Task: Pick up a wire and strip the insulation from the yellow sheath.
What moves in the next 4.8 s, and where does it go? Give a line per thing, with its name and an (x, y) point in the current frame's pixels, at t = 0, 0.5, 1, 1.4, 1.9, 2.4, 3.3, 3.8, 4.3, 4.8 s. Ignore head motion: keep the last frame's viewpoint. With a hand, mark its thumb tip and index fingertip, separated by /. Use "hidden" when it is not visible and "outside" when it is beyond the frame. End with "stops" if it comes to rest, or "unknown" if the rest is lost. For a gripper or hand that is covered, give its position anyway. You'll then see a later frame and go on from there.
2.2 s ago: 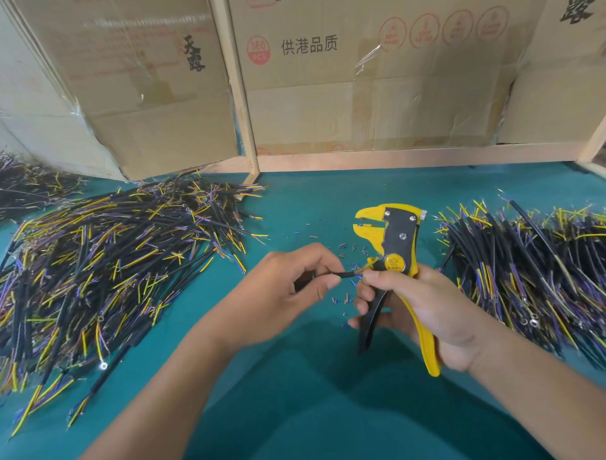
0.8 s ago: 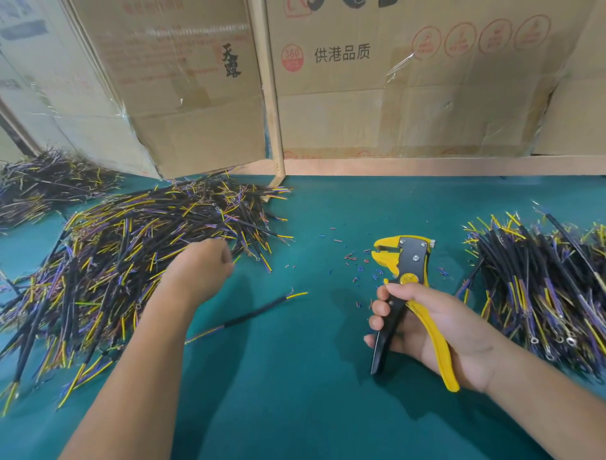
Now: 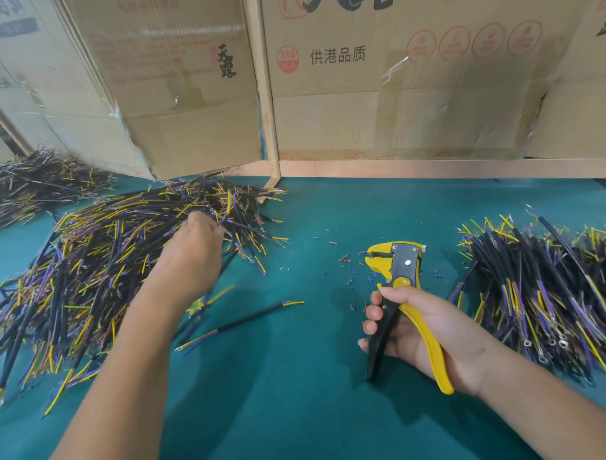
yellow and black wire stripper: (401, 288) (399, 289) (384, 311) (384, 307) (382, 307) (426, 275) (433, 278) (426, 283) (421, 288) (416, 291)
black cable with coloured wire ends: (208, 254) (299, 247) (331, 259) (325, 265) (304, 258) (323, 289) (336, 296) (337, 294) (331, 292) (326, 291)
left hand: (217, 227)/(211, 234) (283, 222)/(286, 228) (320, 235)/(323, 238) (316, 231)/(328, 234) (312, 229)/(328, 236) (356, 268)/(355, 292) (368, 277)/(379, 284) (371, 280)/(373, 286) (364, 275)/(364, 284) (359, 269)/(355, 275)
right hand: (373, 294)/(372, 307) (368, 297)/(365, 308) (346, 325)/(347, 337) (350, 324)/(346, 333) (353, 322)/(346, 333) (389, 270)/(381, 283) (392, 279)/(384, 284) (386, 286)/(380, 291) (372, 294)/(377, 300) (376, 290)/(374, 299)

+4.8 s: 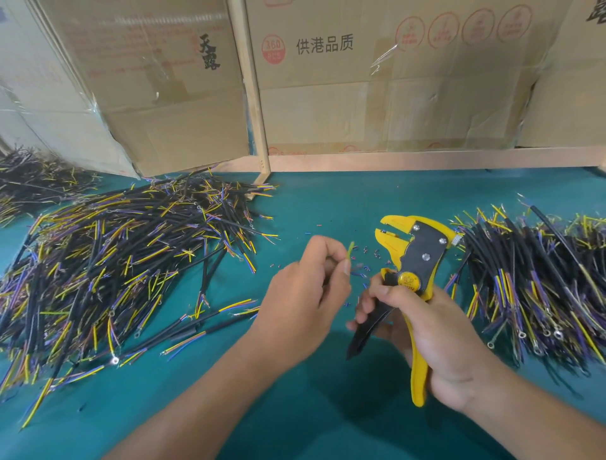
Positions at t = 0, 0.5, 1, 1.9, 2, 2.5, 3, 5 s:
yellow and black wire stripper: (408, 285) (388, 304) (390, 305) (402, 293) (401, 293) (396, 299) (450, 259) (394, 299)
black cable with coloured wire ends: (314, 287) (290, 270) (293, 272) (296, 268) (294, 267) (278, 270) (240, 255) (281, 281)
left hand: (348, 264)/(344, 271) (322, 245)/(318, 253) (326, 243)/(321, 254) (328, 243)/(323, 251) (326, 243)/(319, 250) (316, 247)/(312, 259) (264, 220)/(266, 235) (315, 253)/(312, 264)
right hand: (367, 285)/(365, 294) (353, 323)/(357, 337) (353, 317)/(360, 340) (365, 289)/(390, 329) (364, 289)/(391, 330) (359, 302)/(389, 339) (409, 251)/(427, 291) (373, 291)/(370, 316)

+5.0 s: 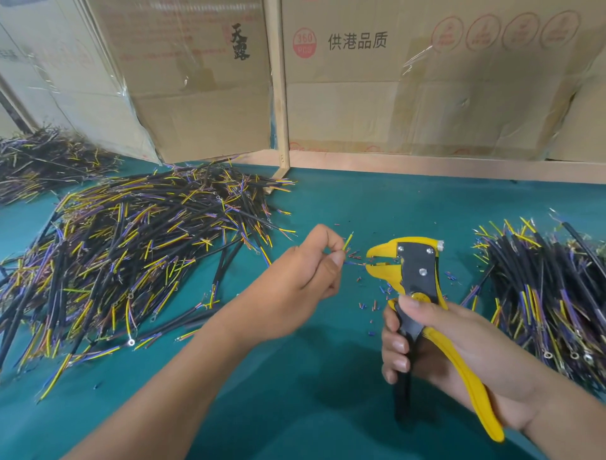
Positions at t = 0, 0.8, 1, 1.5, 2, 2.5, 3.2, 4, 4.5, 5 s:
yellow and black wire stripper: (419, 305) (415, 316) (415, 316) (422, 314) (421, 318) (427, 311) (426, 306) (431, 294) (435, 286) (444, 280)
black cable with coloured wire ends: (303, 277) (315, 282) (315, 283) (315, 282) (301, 279) (304, 279) (287, 275) (285, 272) (281, 270) (297, 276)
left hand: (339, 253)/(335, 263) (351, 257)/(347, 271) (352, 258)/(349, 272) (347, 274)/(355, 274) (343, 269)/(339, 287) (344, 272)/(337, 289) (328, 269)/(321, 289) (325, 265)/(311, 283) (319, 258)/(312, 274) (334, 264)/(338, 262)
right hand: (399, 296)/(391, 320) (386, 320)/(381, 348) (385, 308)/(384, 351) (390, 303)/(397, 351) (388, 315)/(399, 358) (401, 297)/(410, 349) (399, 301)/(408, 346) (411, 293)/(412, 333) (413, 282)/(375, 300) (424, 276)/(381, 289)

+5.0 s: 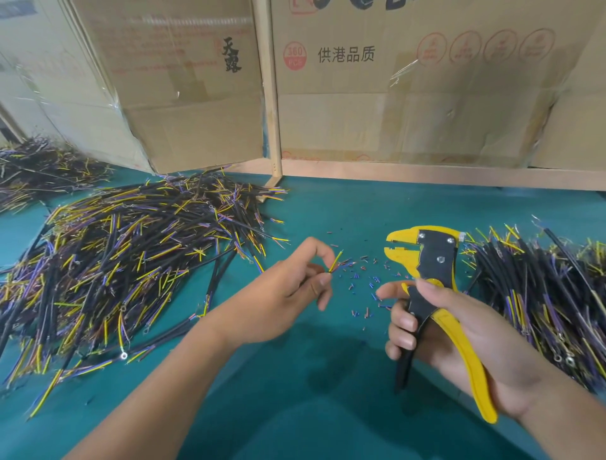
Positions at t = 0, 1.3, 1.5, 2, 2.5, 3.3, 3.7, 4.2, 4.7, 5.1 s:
yellow and black wire stripper: (433, 290) (428, 300) (425, 301) (442, 284) (423, 301) (430, 297) (426, 303) (427, 316) (429, 320) (432, 333)
black cable with coloured wire ends: (290, 287) (340, 310) (330, 304) (331, 308) (340, 313) (335, 307) (334, 298) (319, 290) (316, 293) (315, 293)
left hand: (327, 275)/(330, 273) (378, 288)/(377, 295) (365, 276)/(364, 287) (372, 297)/(362, 298) (391, 308)/(382, 297) (390, 306)/(380, 298) (381, 310)/(372, 280) (361, 292)/(349, 278) (361, 295)/(351, 276) (358, 298)/(349, 276)
right hand: (414, 287)/(373, 299) (393, 297)/(391, 316) (389, 298)/(390, 319) (414, 286)/(401, 306) (387, 307)/(387, 323) (396, 301)/(395, 316) (392, 311)/(388, 320) (398, 339)/(401, 353) (401, 343)/(405, 359) (408, 359)/(416, 370)

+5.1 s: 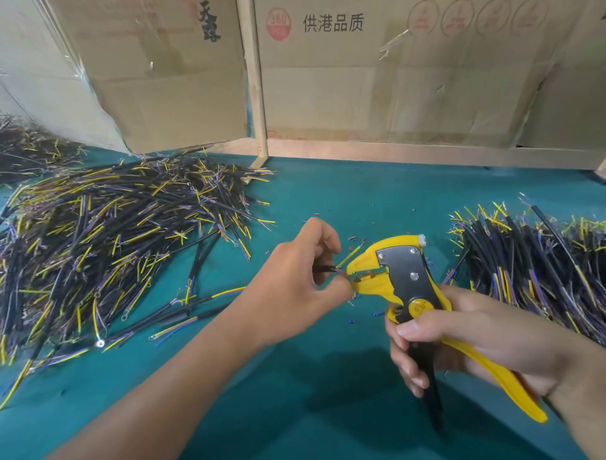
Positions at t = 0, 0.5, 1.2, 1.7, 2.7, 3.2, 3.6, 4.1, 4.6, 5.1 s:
yellow and black wire stripper: (420, 309) (422, 301) (420, 286) (416, 287) (410, 307) (411, 306) (415, 303) (411, 298) stops
black cable with coloured wire ends: (300, 272) (299, 276) (298, 271) (294, 276) (307, 282) (304, 280) (303, 271) (299, 272) (289, 270) (285, 268)
left hand: (345, 276)/(336, 254) (347, 269)/(341, 268) (335, 248)/(334, 240) (336, 273)/(331, 256) (341, 297)/(347, 273) (341, 297)/(350, 273) (343, 285)/(339, 275) (343, 265)/(329, 269) (330, 260)/(320, 274) (328, 265)/(318, 283)
right hand: (395, 336)/(403, 347) (397, 330)/(404, 338) (392, 309)/(396, 323) (387, 311)/(390, 321) (384, 322)/(385, 347) (381, 301)/(375, 348) (393, 285)/(378, 340) (401, 295)/(368, 330) (376, 298)/(387, 333) (369, 304)/(392, 336)

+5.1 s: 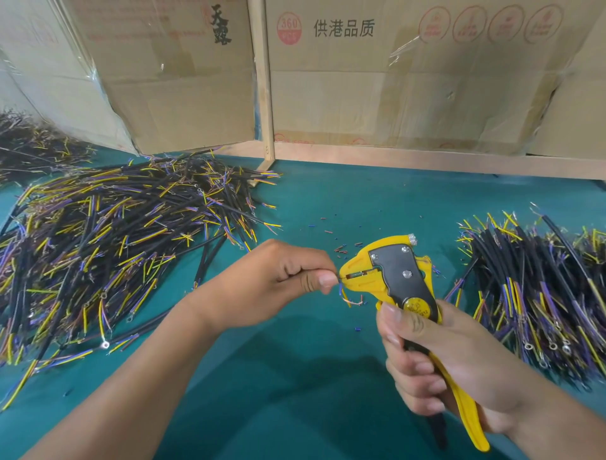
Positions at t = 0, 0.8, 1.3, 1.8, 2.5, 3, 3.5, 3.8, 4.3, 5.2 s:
yellow and black wire stripper: (417, 310) (417, 311) (430, 304) (428, 305) (420, 305) (418, 308) (408, 306) (406, 300) (438, 255) (407, 308)
black cable with coloured wire ends: (293, 274) (290, 273) (280, 265) (291, 276) (285, 271) (285, 272) (281, 268) (258, 241) (270, 252) (281, 264)
left hand: (336, 272)/(325, 290) (334, 276)/(324, 285) (322, 264)/(311, 275) (332, 269)/(326, 278) (325, 260)/(314, 272) (329, 267)/(314, 278) (324, 262)/(312, 275) (294, 222)/(293, 239) (314, 242)/(309, 255) (322, 263)/(315, 277)
right hand: (379, 316)/(401, 348) (381, 320)/(408, 350) (393, 313)/(417, 343) (389, 309)/(413, 343) (392, 311)/(362, 330) (402, 309)/(347, 312) (387, 320)/(355, 323) (392, 284)/(349, 287) (424, 267)/(391, 230) (389, 328)/(379, 341)

